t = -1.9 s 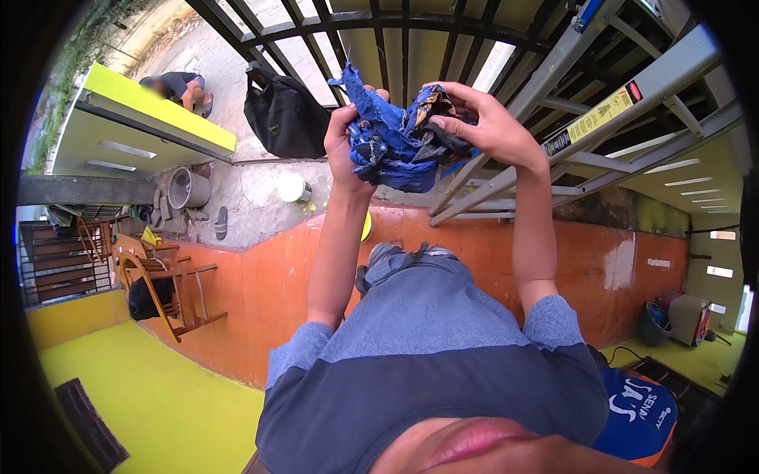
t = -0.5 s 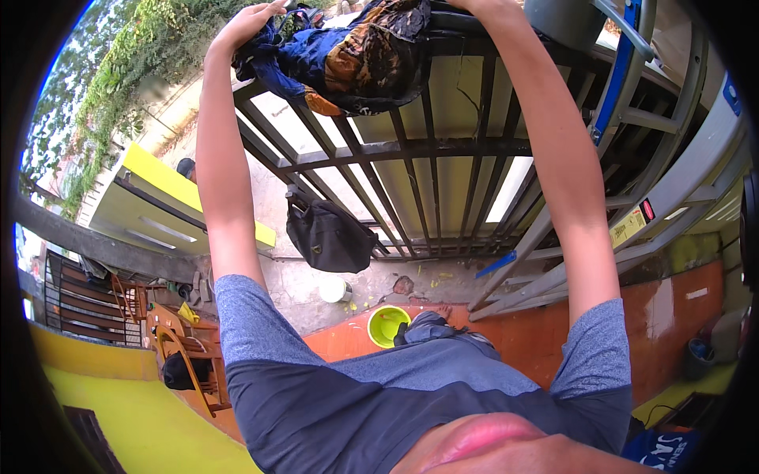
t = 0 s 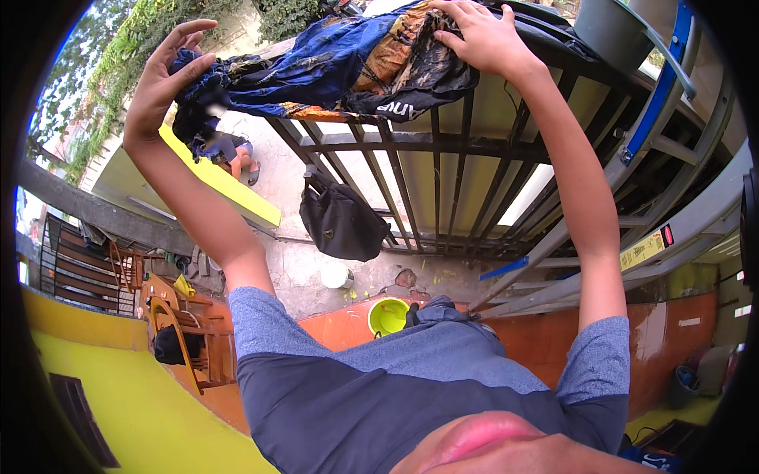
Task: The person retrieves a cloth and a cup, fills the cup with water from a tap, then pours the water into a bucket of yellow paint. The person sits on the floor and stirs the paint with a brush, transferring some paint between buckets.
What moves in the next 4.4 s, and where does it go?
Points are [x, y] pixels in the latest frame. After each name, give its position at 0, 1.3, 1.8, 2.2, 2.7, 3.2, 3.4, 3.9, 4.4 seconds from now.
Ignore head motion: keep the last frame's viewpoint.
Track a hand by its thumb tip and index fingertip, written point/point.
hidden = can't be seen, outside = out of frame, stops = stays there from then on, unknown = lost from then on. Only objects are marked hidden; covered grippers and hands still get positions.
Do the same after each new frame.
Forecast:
large blue and orange patterned cloth: [350, 71] [383, 75] [383, 75] [383, 75] [383, 75] [383, 75] [383, 75] hidden hidden
small stained blue rag: [184, 63] [568, 189] [576, 148] [508, 202] [490, 251] [584, 355] [605, 364] [606, 330] [644, 320]
gray-blue plastic cup with handle: [617, 30] [617, 30] [617, 30] [610, 33] [594, 247] [602, 370] [608, 371] [617, 351] [661, 338]
metal scraper with small brush: hidden hidden hidden hidden [606, 270] [627, 398] [654, 401] [660, 363] [661, 341]
left hand: [212, 60]/[213, 29] [576, 155]/[558, 106] [560, 187]/[542, 199] [539, 188]/[548, 214] [514, 263]/[519, 250] [594, 363]/[589, 358] [609, 384]/[614, 375] [601, 366]/[601, 350] [644, 342]/[643, 339]
right hand: [441, 31]/[435, 2] [563, 166]/[563, 153] [674, 72]/[665, 35] [641, 38]/[648, 33] [623, 339]/[657, 278] [585, 416]/[606, 406] [594, 411]/[612, 403] [610, 381]/[624, 371] [659, 360]/[667, 347]

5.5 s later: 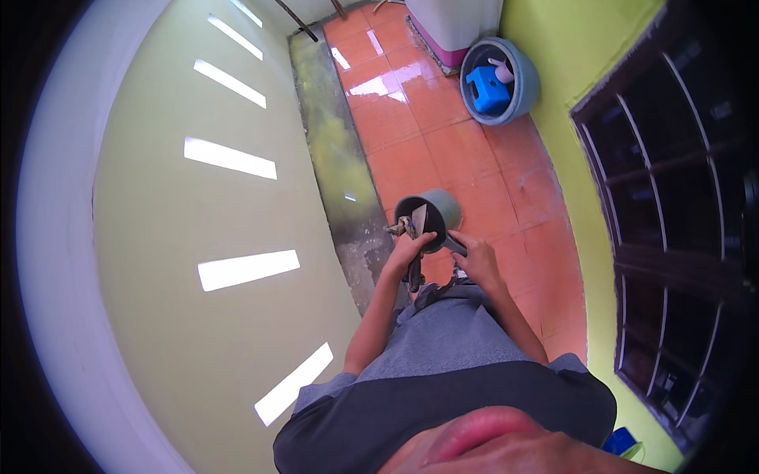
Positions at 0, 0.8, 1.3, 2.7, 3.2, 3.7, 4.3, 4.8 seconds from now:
small stained blue rag: [401, 228] [415, 7] outside outside outside outside stops
gray-blue plastic cup with handle: [427, 218] [482, 59] [502, 16] outside outside outside stops
metal scraper with small brush: [416, 237] [428, 3] outside outside stops
left hand: [433, 235]/[427, 238] [437, 3]/[432, 12] outside outside outside outside stops
right hand: [455, 255]/[453, 232] [487, 73]/[496, 66] [495, 20]/[508, 23] outside outside outside outside outside

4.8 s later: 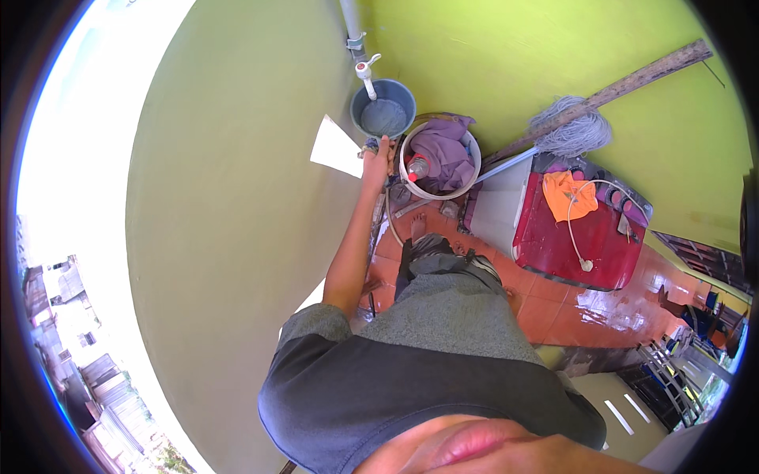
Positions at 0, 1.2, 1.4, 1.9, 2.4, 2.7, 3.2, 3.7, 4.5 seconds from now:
right hand: [504, 290]/[502, 289] [508, 306]/[506, 305] [508, 306]/[506, 306] [504, 307]/[503, 307] [503, 308]/[502, 308] [502, 308]/[502, 308] [500, 291]/[499, 291] [473, 290]/[468, 287] [474, 284]/[472, 285]

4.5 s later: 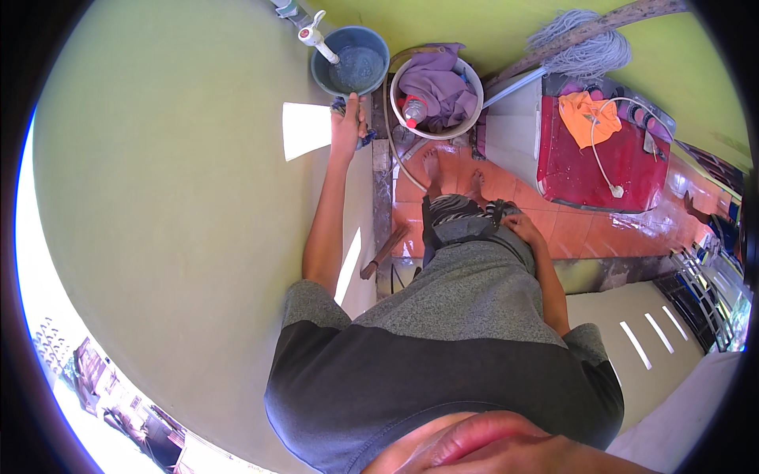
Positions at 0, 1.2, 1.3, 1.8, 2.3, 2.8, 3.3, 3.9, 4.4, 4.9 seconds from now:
right hand: [503, 223]/[500, 224] [502, 218]/[502, 217] [502, 217]/[502, 217] [479, 172]/[478, 173] [321, 24]/[321, 5] [323, 19]/[315, 15] [325, 19]/[322, 19] [325, 19]/[327, 16] stops

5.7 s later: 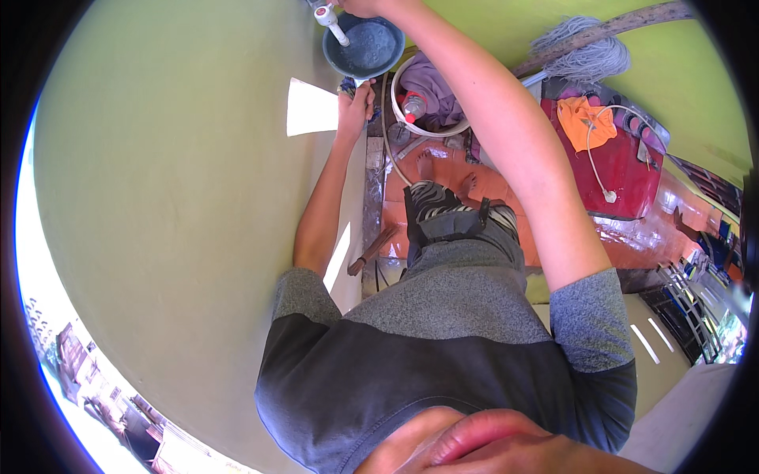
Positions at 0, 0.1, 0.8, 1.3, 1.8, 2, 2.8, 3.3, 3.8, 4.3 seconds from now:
small stained blue rag: [347, 87] [348, 87] [345, 84] [346, 88] [346, 87] [344, 87] [344, 88] [345, 86] [354, 109] [351, 110]
gray-blue plastic cup with handle: [363, 44] [363, 44] [359, 39] [362, 44] [363, 45] [361, 45] [359, 43] [356, 44] [356, 39] [339, 50]
white plastic tap with lever: [325, 14] [325, 14] [325, 13] [325, 14] [325, 14] [325, 14] [326, 13] [323, 14] [310, 10] [308, 18]
left hand: [367, 82]/[375, 84] [367, 82]/[375, 84] [364, 78]/[372, 77] [364, 82]/[373, 83] [365, 83]/[372, 84] [364, 83]/[372, 83] [364, 81]/[371, 83] [359, 81]/[368, 82] [347, 79]/[353, 88] [344, 80]/[354, 82]
right hand: [332, 2]/[336, 1] [333, 2]/[338, 1] outside outside outside outside outside [337, 7]/[335, 7] [322, 20]/[322, 21] [313, 11]/[317, 10]

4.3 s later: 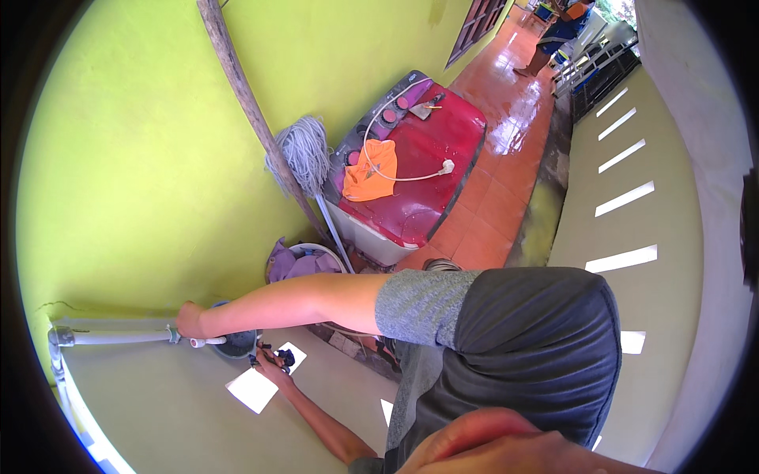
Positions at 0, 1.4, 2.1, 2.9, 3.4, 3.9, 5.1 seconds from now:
small stained blue rag: [280, 358] [288, 360] [374, 375] [510, 291] [540, 206] [546, 126] [527, 60]
gray-blue plastic cup with handle: [232, 337] [241, 331] [317, 354] [499, 249] [534, 178] [545, 117] [563, 73]
left hand: [255, 349]/[261, 343] [261, 350]/[267, 344] [344, 372]/[349, 364] [513, 284]/[520, 295] [546, 203]/[548, 212] [556, 130]/[555, 136] [533, 60]/[526, 65]
right hand: [195, 333]/[196, 330] [296, 348]/[280, 333] [373, 338]/[371, 337] [517, 268]/[511, 270] [543, 195]/[540, 202] [555, 128]/[549, 132] [568, 79]/[565, 80]

